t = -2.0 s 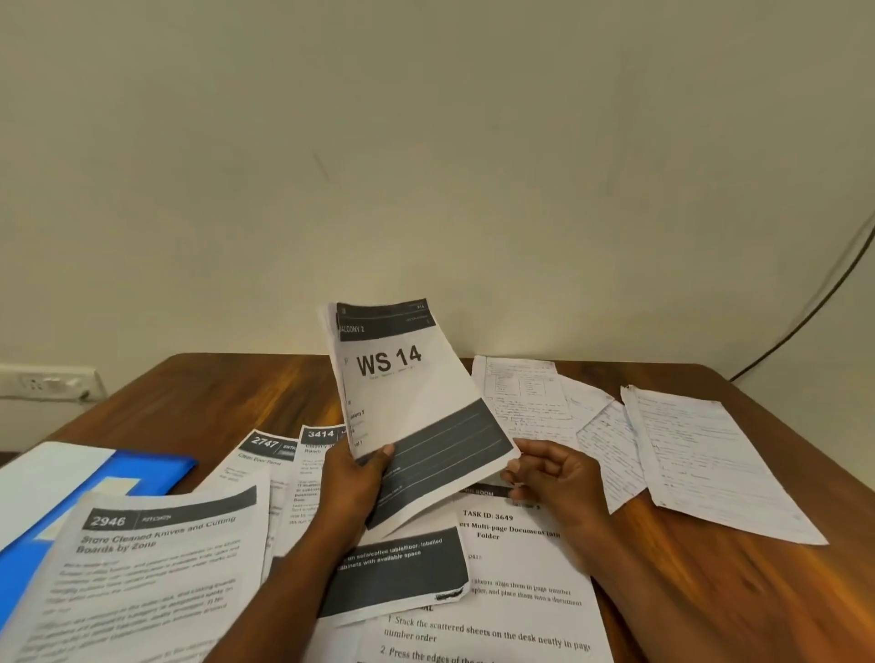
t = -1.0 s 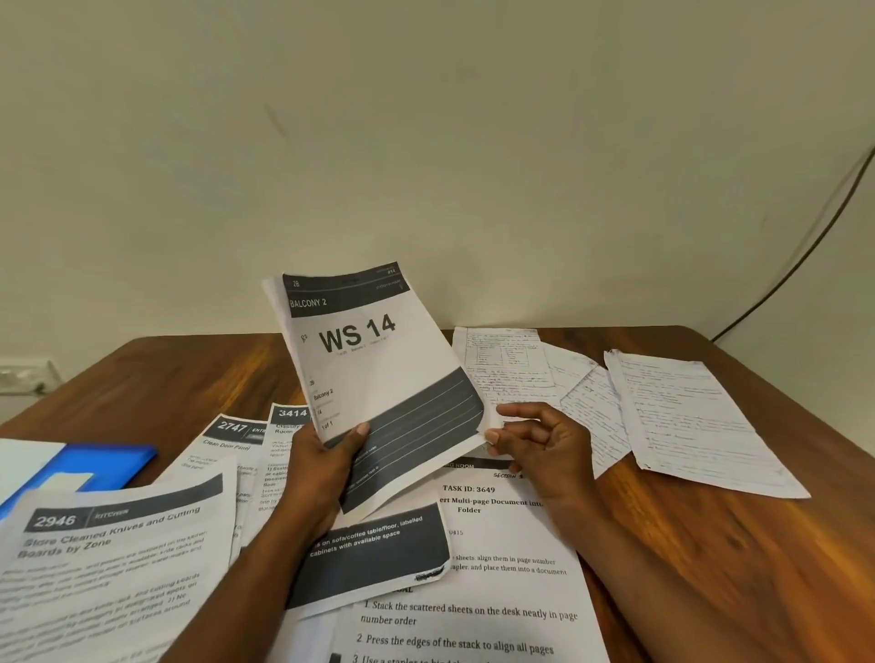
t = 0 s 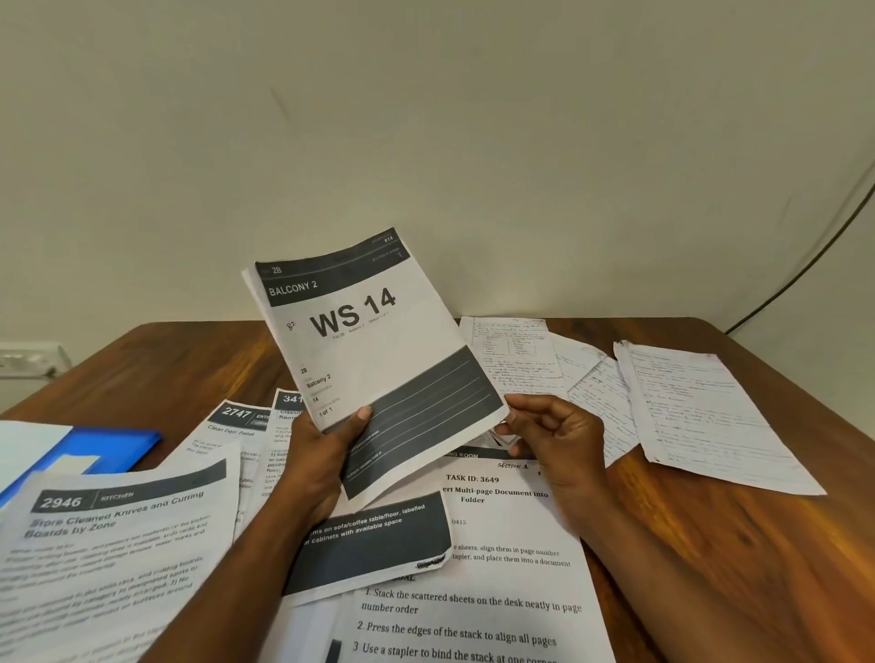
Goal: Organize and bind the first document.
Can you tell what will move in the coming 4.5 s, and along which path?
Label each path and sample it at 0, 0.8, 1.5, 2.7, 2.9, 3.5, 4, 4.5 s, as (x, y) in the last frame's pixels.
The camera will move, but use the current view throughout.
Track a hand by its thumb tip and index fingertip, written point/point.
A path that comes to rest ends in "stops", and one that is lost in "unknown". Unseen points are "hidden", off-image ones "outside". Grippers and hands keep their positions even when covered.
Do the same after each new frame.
stack of printed sheets with WS 14 cover: (375, 366) (377, 369) (381, 371) (429, 384) (452, 380) (496, 367) stops
left hand: (370, 414)/(354, 391) (371, 416)/(356, 393) (373, 417)/(359, 393) (404, 431)/(389, 406) (419, 434)/(414, 407) (424, 437)/(422, 391) (435, 427)/(432, 392) (444, 428)/(434, 385)
right hand: (510, 416)/(509, 400) (512, 411)/(510, 388) (511, 416)/(502, 398) (488, 425)/(488, 411) (509, 414)/(512, 401) (530, 414)/(534, 397) stops

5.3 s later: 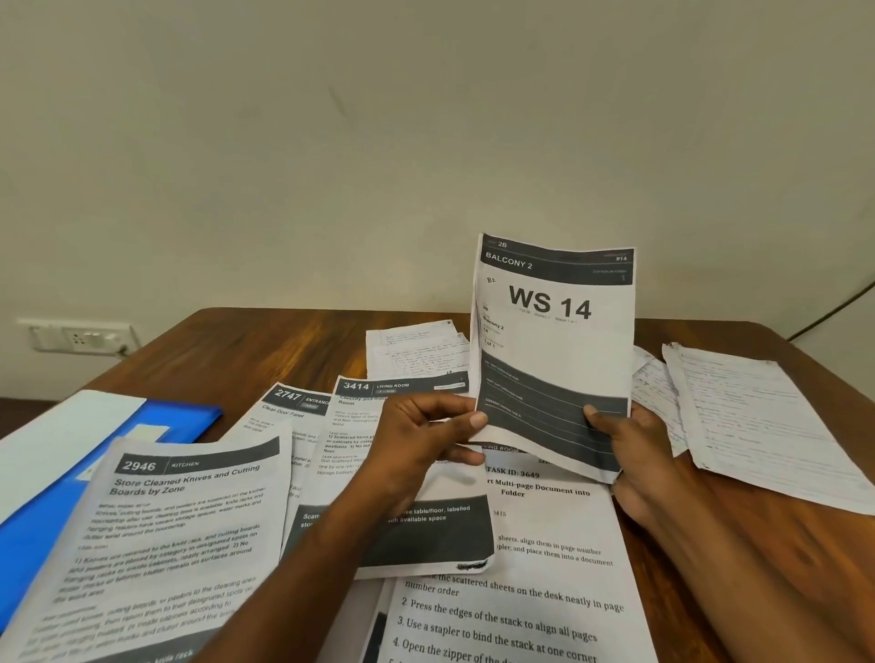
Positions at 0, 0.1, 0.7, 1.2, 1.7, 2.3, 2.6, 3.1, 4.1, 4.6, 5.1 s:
stack of printed sheets with WS 14 cover: (552, 355) (555, 358) (557, 353) (515, 386) (525, 414) (507, 444) (520, 472) (527, 506) (509, 521) stops
left hand: (482, 423)/(488, 409) (483, 428)/(485, 407) (466, 431)/(453, 383) (436, 411)/(430, 389) (436, 414)/(432, 402) (423, 407)/(426, 399) (437, 412)/(440, 409) (439, 415)/(440, 419) (434, 411)/(429, 410) stops
right hand: (583, 410)/(587, 394) (584, 409)/(589, 393) (593, 403)/(598, 391) (575, 419)/(575, 401) (584, 391)/(580, 381) (579, 409)/(577, 407) (592, 402)/(592, 399) (602, 387)/(608, 384) (596, 396)/(597, 372) (597, 398)/(604, 383) (595, 396)/(602, 379)

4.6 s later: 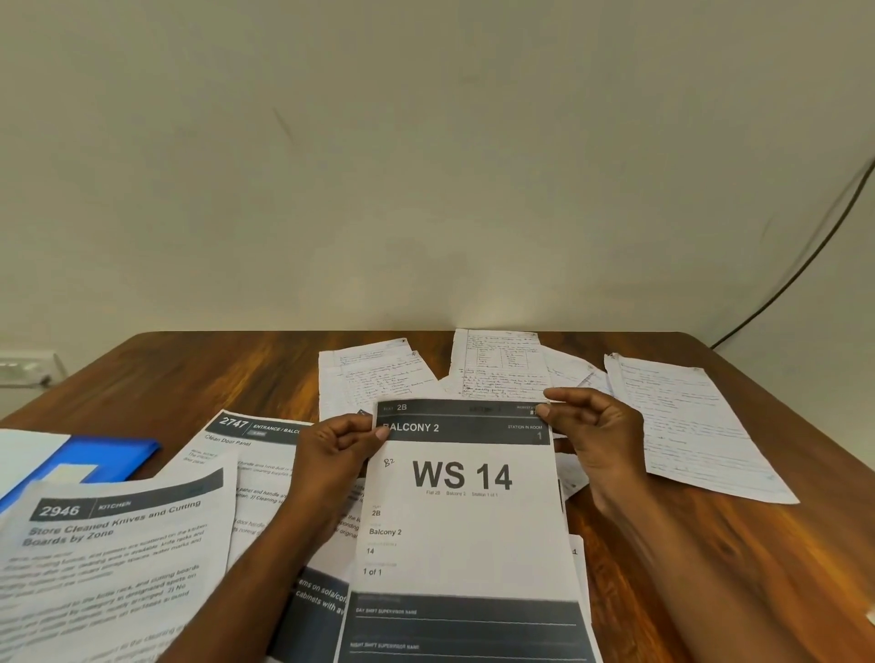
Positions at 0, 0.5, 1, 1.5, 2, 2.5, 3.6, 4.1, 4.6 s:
stack of printed sheets with WS 14 cover: (465, 539) (467, 538) (468, 538) (466, 541) (468, 552) (474, 558) (468, 556) (456, 551) (462, 488)
left hand: (386, 433)/(381, 432) (386, 432)/(379, 431) (389, 431)/(384, 430) (385, 425)/(374, 406) (410, 432)/(400, 413) (411, 431)/(406, 413) (378, 425)/(372, 419) (367, 412)/(360, 405) (329, 390)/(338, 392)
right hand: (541, 411)/(548, 396) (540, 409)/(546, 392) (544, 406)/(548, 392) (536, 412)/(542, 400) (529, 417)/(532, 406) (525, 418)/(529, 406) (530, 412)/(533, 398) (512, 427)/(510, 410) (487, 442)/(497, 418)

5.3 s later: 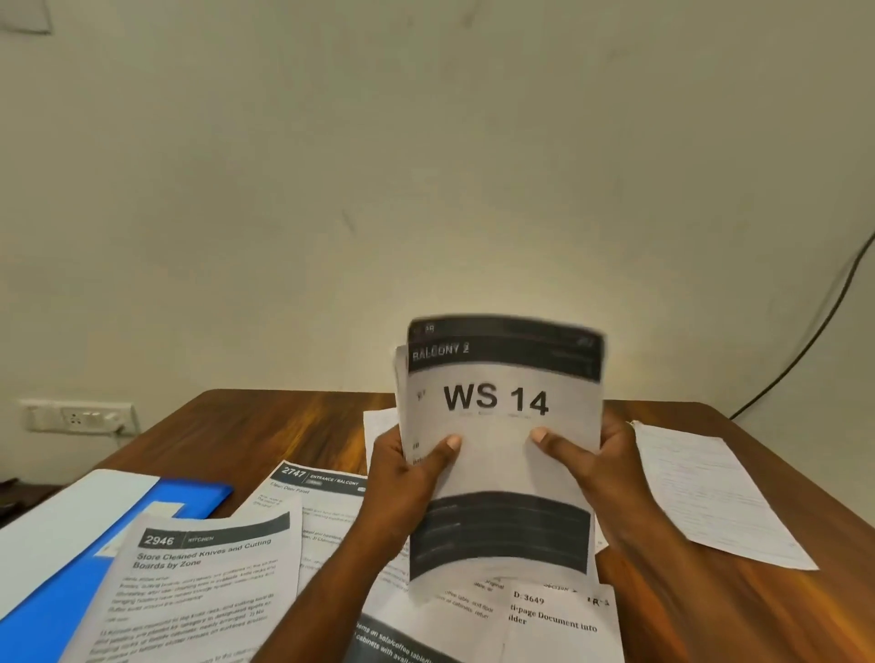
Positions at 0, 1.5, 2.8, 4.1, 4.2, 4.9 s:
stack of printed sheets with WS 14 cover: (503, 451) (547, 415) (506, 475) (466, 468) (458, 469) (465, 504)
left hand: (456, 436)/(440, 420) (477, 504)/(466, 479) (417, 469)/(415, 456) (403, 500)/(392, 484) (399, 504)/(387, 487) (411, 528)/(378, 465)
right hand: (534, 424)/(560, 403) (550, 459)/(562, 436) (571, 466)/(586, 448) (565, 520)/(567, 513) (562, 523)/(567, 518) (566, 535)/(574, 528)

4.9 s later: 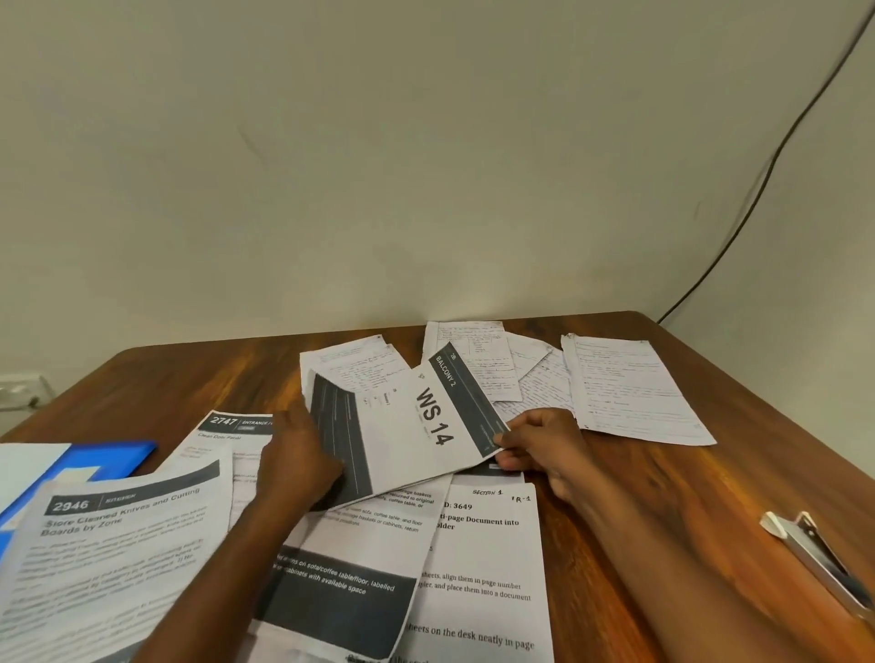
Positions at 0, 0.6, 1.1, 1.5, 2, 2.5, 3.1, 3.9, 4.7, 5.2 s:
stack of printed sheets with WS 14 cover: (399, 431) (395, 436) (394, 438) (393, 438) (398, 441) (406, 439) (389, 440) (357, 438) (363, 438) (367, 437)
metal stapler with white tip: (822, 561) (822, 561) (822, 561) (807, 550) (791, 539) (688, 497) (516, 445) (475, 429) (482, 435) (483, 436)
left hand: (347, 460)/(308, 405) (480, 457)/(485, 442) (476, 460)/(487, 458) (479, 457)/(485, 460) (484, 460)/(493, 455) (490, 463)/(496, 457) (475, 451)/(478, 452) (440, 447)/(447, 452) (447, 453)/(453, 455) (448, 454)/(457, 456)
right hand: (497, 446)/(505, 439) (498, 443)/(506, 438) (506, 441)/(517, 442) (655, 472)/(685, 448) (747, 527)/(781, 517) (691, 506)/(679, 477) (513, 432)/(514, 435) (476, 414)/(480, 436) (477, 424)/(481, 444) (476, 422)/(478, 446)

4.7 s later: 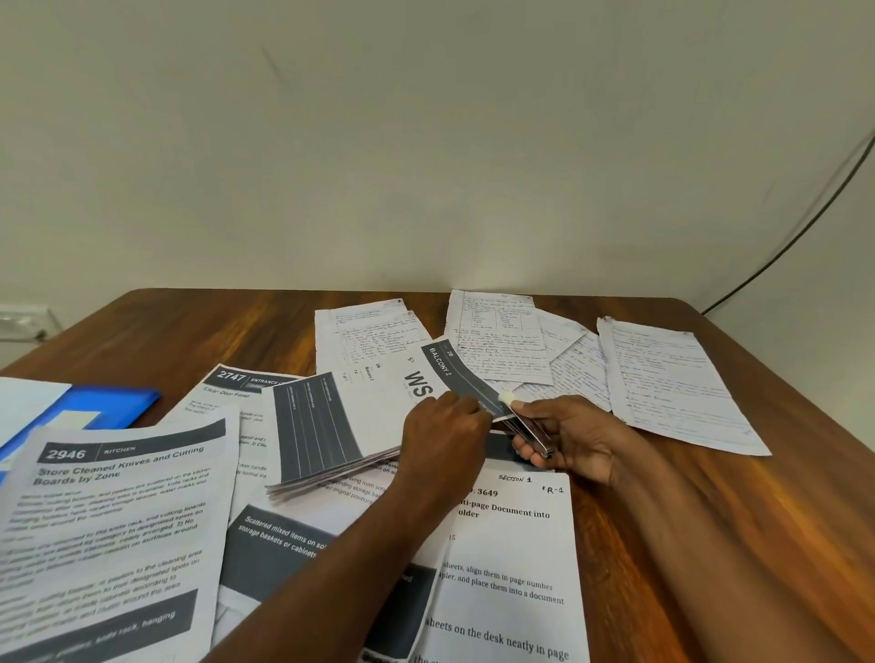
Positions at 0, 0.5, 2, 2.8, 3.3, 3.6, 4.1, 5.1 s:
stack of printed sheets with WS 14 cover: (380, 410) (385, 410) (396, 413) (401, 414) (399, 414) (398, 413) (397, 414) (428, 443)
metal stapler with white tip: (530, 429) (529, 431) (541, 440) (544, 441) (546, 439) (579, 447) (647, 487) hidden
left hand: (470, 436)/(477, 439) (471, 437)/(481, 440) (481, 443)/(489, 447) (483, 444)/(491, 448) (484, 438)/(491, 442) (487, 430)/(493, 436) (489, 428)/(494, 435) (522, 437)/(531, 428)
right hand: (508, 408)/(508, 429) (506, 406)/(503, 431) (508, 401)/(508, 425) (511, 406)/(514, 422) (520, 400)/(522, 418) (539, 407)/(575, 421) (605, 460)/(637, 451) (546, 418)/(563, 452)

